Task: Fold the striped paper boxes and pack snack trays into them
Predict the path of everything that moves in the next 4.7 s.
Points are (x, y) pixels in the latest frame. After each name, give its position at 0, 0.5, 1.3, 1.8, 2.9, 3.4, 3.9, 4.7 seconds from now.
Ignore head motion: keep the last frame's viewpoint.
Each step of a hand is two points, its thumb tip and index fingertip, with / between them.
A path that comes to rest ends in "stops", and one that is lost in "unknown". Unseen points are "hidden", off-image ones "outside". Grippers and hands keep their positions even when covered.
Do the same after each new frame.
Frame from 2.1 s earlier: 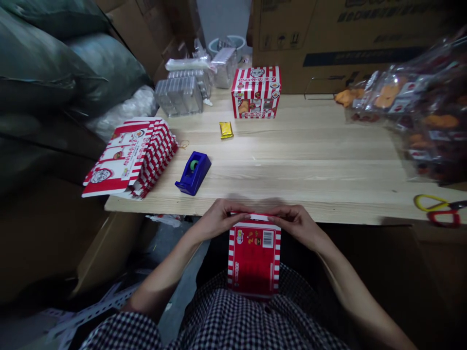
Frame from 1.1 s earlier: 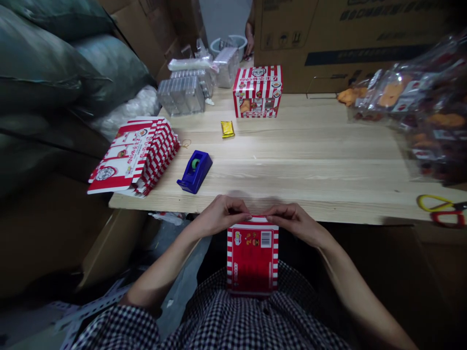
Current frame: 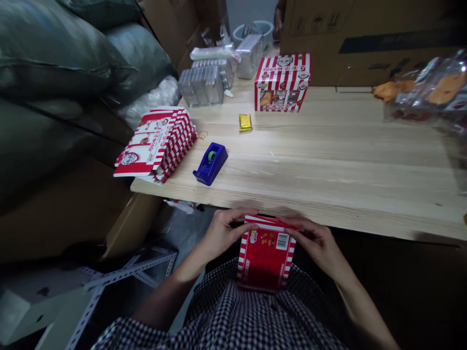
red striped snack box: (266, 254) (262, 253) (264, 254) (262, 254) (272, 258) (296, 185) hidden hidden
left hand: (257, 227)/(258, 214) (249, 222)/(251, 218) (205, 165)/(203, 172) (198, 179)/(197, 184) (270, 238)/(247, 198) (297, 177)/(295, 175) outside unknown
right hand: (289, 231)/(283, 224) (280, 226)/(271, 217) (282, 227)/(274, 220) (279, 227)/(272, 224) (292, 260)/(272, 245) (329, 171)/(315, 151) unknown

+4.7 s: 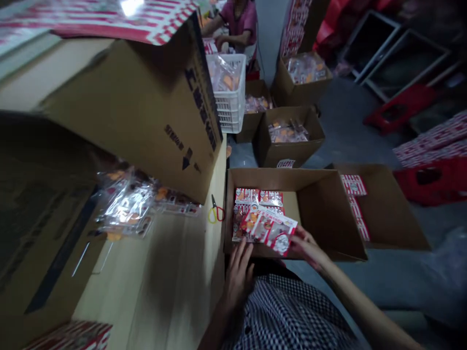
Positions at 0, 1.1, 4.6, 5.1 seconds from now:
large flat striped carton sheet: (128, 19) (128, 19) hidden (177, 318)
left hand: (248, 263)/(250, 244) (205, 223)/(205, 209) unknown

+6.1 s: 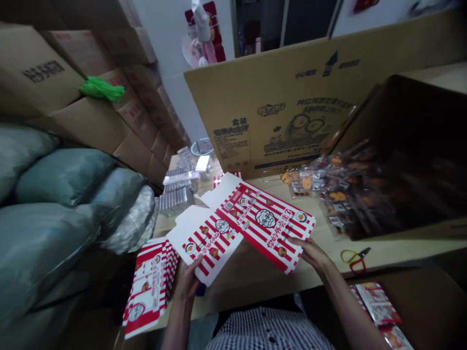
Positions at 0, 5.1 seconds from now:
large flat striped carton sheet: (239, 226) (298, 240)
large open cardboard carton: (404, 156) (428, 144)
left hand: (205, 258)/(200, 246) (425, 143)/(440, 132)

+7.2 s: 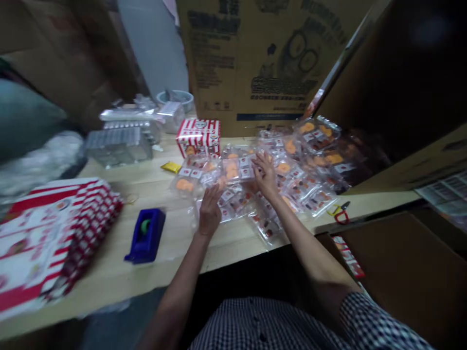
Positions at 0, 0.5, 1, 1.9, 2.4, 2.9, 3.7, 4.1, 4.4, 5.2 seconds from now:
red striped snack box with white flaps: hidden (20, 252) (20, 252) (197, 221) (240, 213) (232, 205) (240, 221) (242, 259) (240, 251) (243, 262)
left hand: (215, 205)/(223, 193) (212, 247)/(200, 229) (129, 265)/(124, 245) unknown
right hand: (253, 167)/(249, 163) (246, 234)/(254, 212) (241, 213)/(245, 195) (250, 244)/(249, 229) (251, 205)/(253, 193) unknown

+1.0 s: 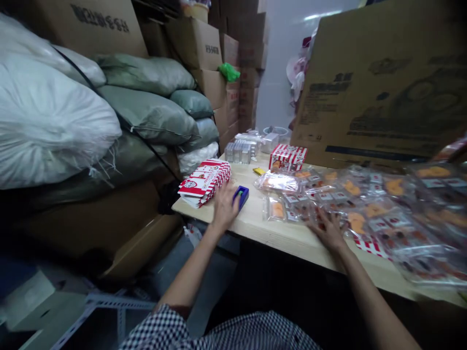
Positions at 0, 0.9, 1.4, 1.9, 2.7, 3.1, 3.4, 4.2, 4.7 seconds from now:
red striped snack box with white flaps: (204, 177) (270, 206) (308, 222) (302, 212) (309, 218) (302, 243) (302, 238) (302, 247) (296, 252)
pile of clear snack trays: (365, 206) (376, 209) (376, 209) (375, 206) (373, 199) stops
right hand: (310, 220)/(318, 208) (313, 243)/(315, 233) (323, 220)/(328, 211) unknown

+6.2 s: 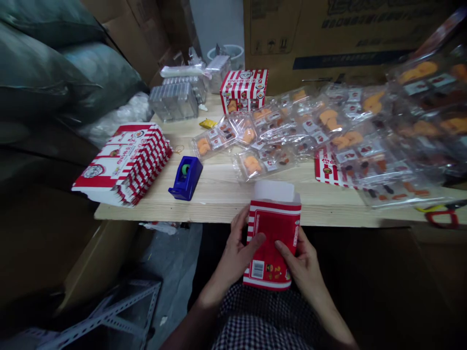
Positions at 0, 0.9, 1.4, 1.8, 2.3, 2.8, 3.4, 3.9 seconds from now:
red striped snack box with white flaps: (272, 238) (260, 237) (259, 245) (261, 250) (265, 248) (258, 246) (261, 254) (264, 242)
left hand: (263, 233)/(255, 208) (241, 225)/(246, 216) (240, 219)/(243, 210) (237, 227)/(245, 211) (243, 224)/(238, 203) (237, 219)/(230, 205) (237, 226)/(230, 206) (240, 225)/(237, 206)
right hand: (278, 239)/(280, 222) (279, 234)/(288, 201) (280, 238)/(283, 213) (288, 227)/(291, 204) (285, 235)/(294, 206) (279, 237)/(288, 212) (281, 239)/(287, 214) (287, 230)/(292, 209)

